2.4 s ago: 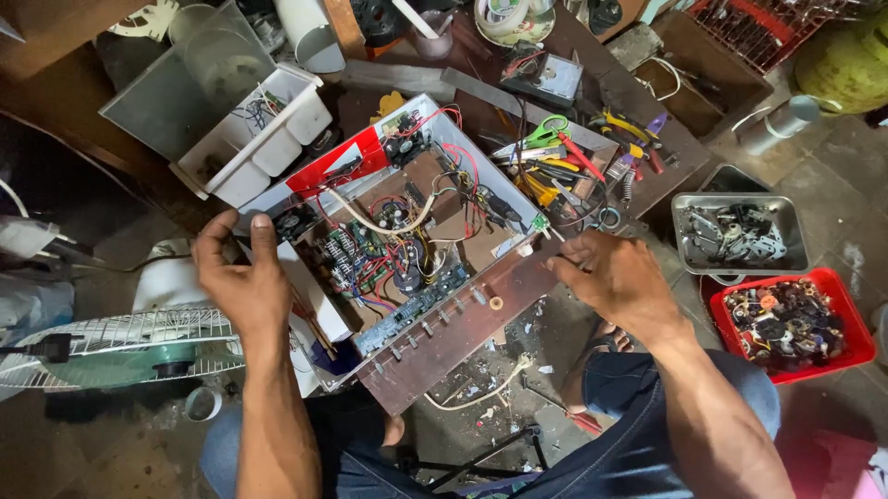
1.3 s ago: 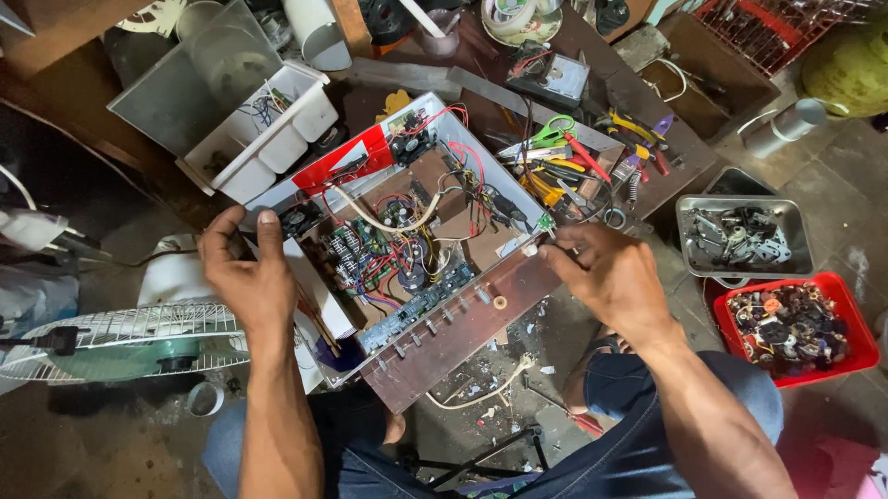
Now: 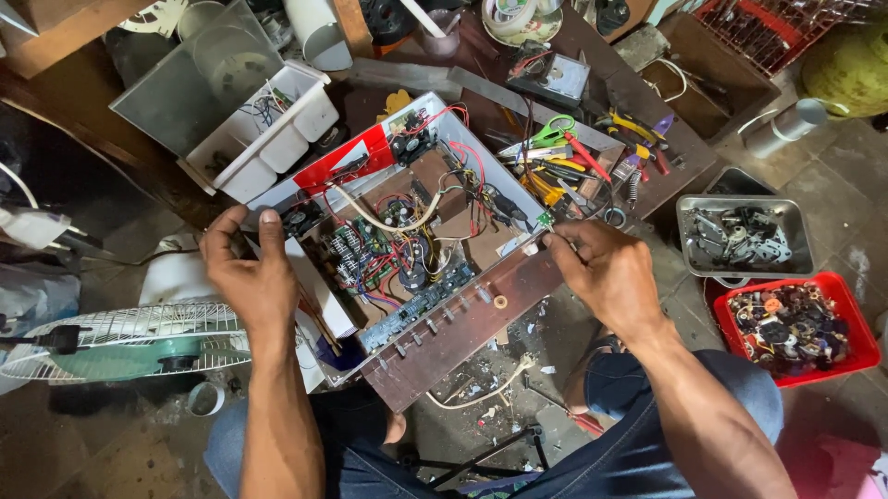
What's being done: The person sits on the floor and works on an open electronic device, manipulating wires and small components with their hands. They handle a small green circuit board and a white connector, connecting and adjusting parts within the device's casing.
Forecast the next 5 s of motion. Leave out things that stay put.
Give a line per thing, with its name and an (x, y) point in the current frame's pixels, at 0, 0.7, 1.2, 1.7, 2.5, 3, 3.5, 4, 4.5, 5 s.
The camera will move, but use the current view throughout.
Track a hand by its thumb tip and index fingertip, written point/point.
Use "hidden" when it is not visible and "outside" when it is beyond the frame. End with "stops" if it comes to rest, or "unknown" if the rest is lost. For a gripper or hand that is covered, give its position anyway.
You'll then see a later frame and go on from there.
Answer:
small green circuit board: (545, 220) (546, 221) (564, 208) (553, 219) (519, 317) (521, 298) (519, 302) (499, 324) (485, 332) (496, 306)
left hand: (268, 215)/(243, 210) (270, 214)/(243, 211) (270, 215)/(246, 212) (270, 215)/(243, 212) (263, 305)/(252, 300) (281, 301)/(276, 294) stops
right hand: (549, 242)/(552, 234) (551, 246)/(557, 239) (568, 233)/(572, 230) (557, 251)/(562, 242) (521, 332)/(523, 331) (521, 320)/(526, 316) (517, 319)/(522, 318) (504, 342)/(508, 343) (489, 342)/(490, 344) (499, 321)/(504, 327)

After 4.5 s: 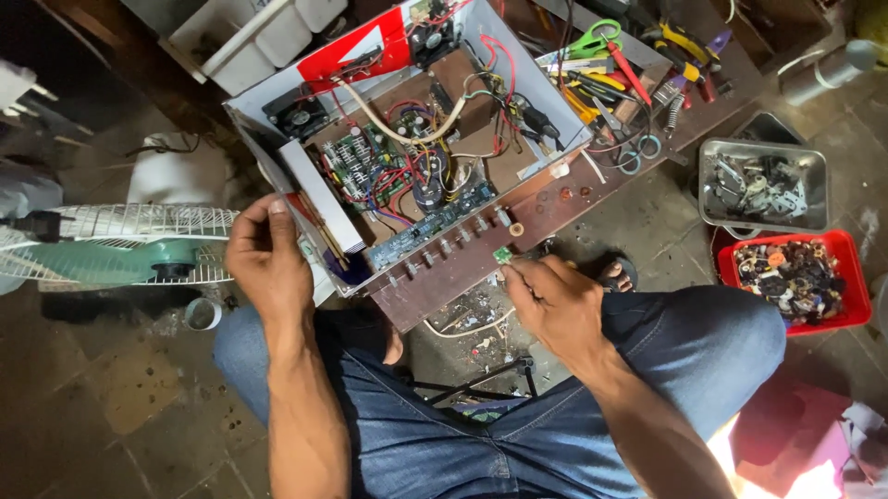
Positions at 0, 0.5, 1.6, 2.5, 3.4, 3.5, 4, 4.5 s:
small green circuit board: (502, 255) (517, 228) (464, 313) (331, 267) (337, 265) (338, 265) (338, 263) (347, 265)
left hand: (278, 204)/(278, 197) (278, 206)/(278, 198) (455, 327)/(459, 312) (328, 278)/(338, 270) (334, 277)/(341, 271) (334, 278)/(342, 272) (334, 277)/(342, 271) (345, 279)/(353, 275)
right hand: (507, 266)/(507, 268) (519, 244)/(524, 251) (495, 291)/(518, 246) (507, 227)/(510, 244) (508, 224)/(515, 240) (503, 227)/(513, 235) (500, 237)/(549, 211) (496, 223)/(504, 183)

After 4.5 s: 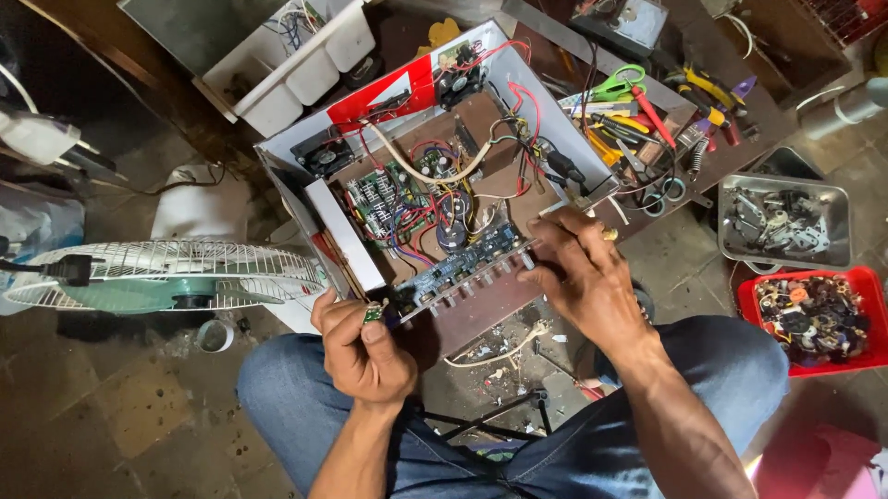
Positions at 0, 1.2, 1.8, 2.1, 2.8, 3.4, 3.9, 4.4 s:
small green circuit board: (373, 313) (367, 313) (368, 311) (369, 311) (370, 312) (371, 311) (369, 312) (519, 319)
left hand: (371, 329)/(378, 323) (362, 325)/(375, 316) (362, 324)/(375, 315) (364, 322)/(376, 316) (365, 324)/(376, 317) (367, 325)/(378, 318) (368, 330)/(375, 321) (515, 335)/(525, 337)
right hand: (521, 269)/(531, 230) (520, 276)/(549, 277) (527, 271)/(547, 281) (526, 275)/(544, 272) (527, 272)/(539, 279) (523, 270)/(541, 282) (520, 285)/(544, 267) (560, 323)/(562, 298)

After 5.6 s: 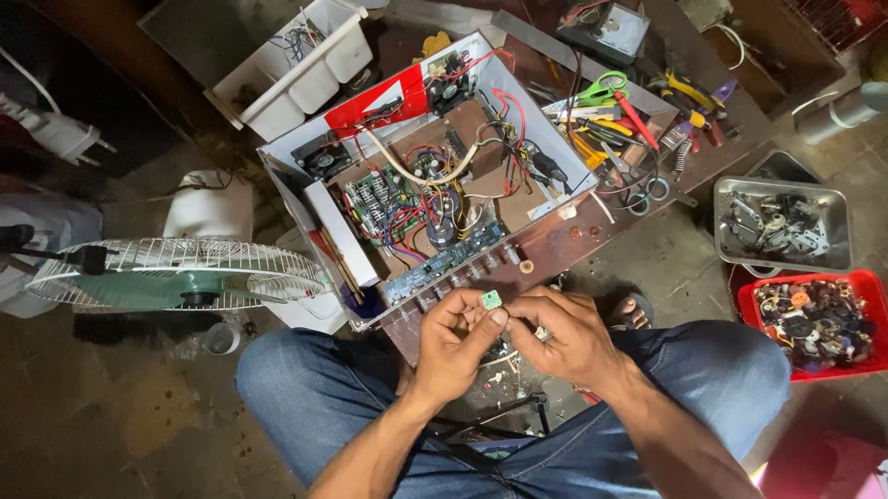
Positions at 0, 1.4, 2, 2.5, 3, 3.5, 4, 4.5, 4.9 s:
left hand: (503, 312)/(499, 308) (508, 315)/(500, 315) (509, 322)/(500, 320) (509, 323)/(499, 322) (504, 315)/(496, 316) (490, 315)/(488, 318) stops
right hand: (505, 314)/(505, 314) (517, 304)/(505, 292) (518, 308)/(507, 303) (520, 308)/(509, 299) (525, 303)/(520, 292) (558, 276)/(556, 272) (615, 268)/(613, 263) (653, 250)/(652, 238) (620, 250)/(623, 241)

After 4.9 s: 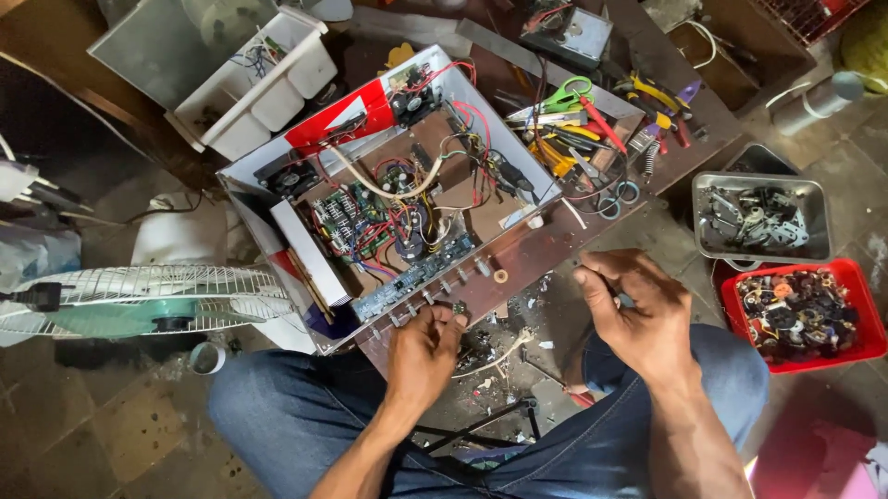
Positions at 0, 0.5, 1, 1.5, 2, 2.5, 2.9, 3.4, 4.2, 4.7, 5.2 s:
small green circuit board: (459, 308) (481, 320) (482, 331) (483, 337) (481, 345) (475, 350) (496, 339) hidden hidden hidden hidden
left hand: (463, 328)/(459, 328) (478, 338)/(480, 337) (484, 346)/(486, 342) (487, 353)/(485, 351) (488, 364)/(478, 355) (487, 370)/(480, 335) (491, 358)/(499, 345) (444, 208)/(448, 201) (477, 212)/(485, 206) (492, 200)/(492, 198) (481, 214)/(500, 181)
right hand: (581, 262)/(583, 254) (542, 300)/(544, 288) (497, 341)/(493, 333) (497, 347)/(491, 337) (494, 353)/(485, 343) (492, 354)/(489, 345) (513, 342)/(506, 336) (572, 178)/(567, 178) (556, 200)/(556, 188) (566, 197)/(575, 177) (575, 195)/(579, 169)

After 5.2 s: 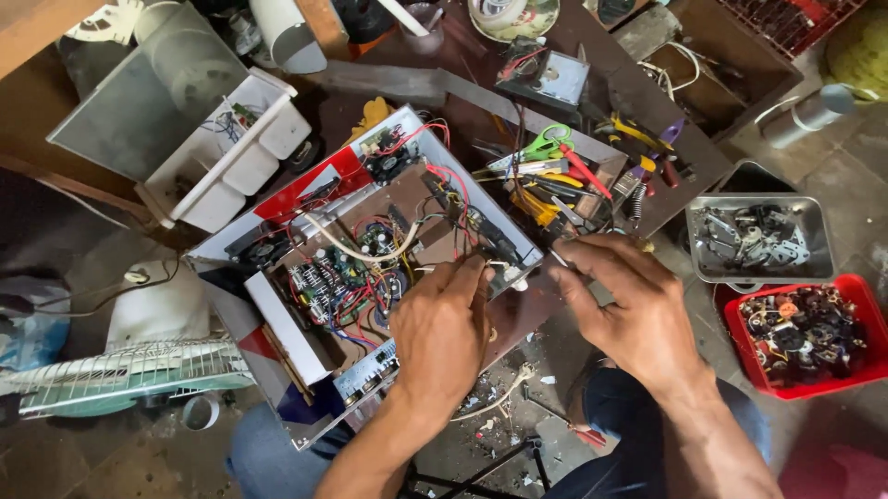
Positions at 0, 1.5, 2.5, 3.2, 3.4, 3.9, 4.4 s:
left hand: (460, 293)/(477, 257) (445, 305)/(491, 257) (473, 310)/(503, 257) (488, 282)/(506, 257) (499, 273)/(509, 267) (499, 271)/(507, 270) (503, 276)/(515, 278)
right hand: (556, 276)/(558, 250) (532, 283)/(526, 273) (521, 285)/(522, 275) (522, 286)/(523, 276) (527, 287)/(521, 274) (525, 286)/(523, 273) (518, 283)/(526, 281)

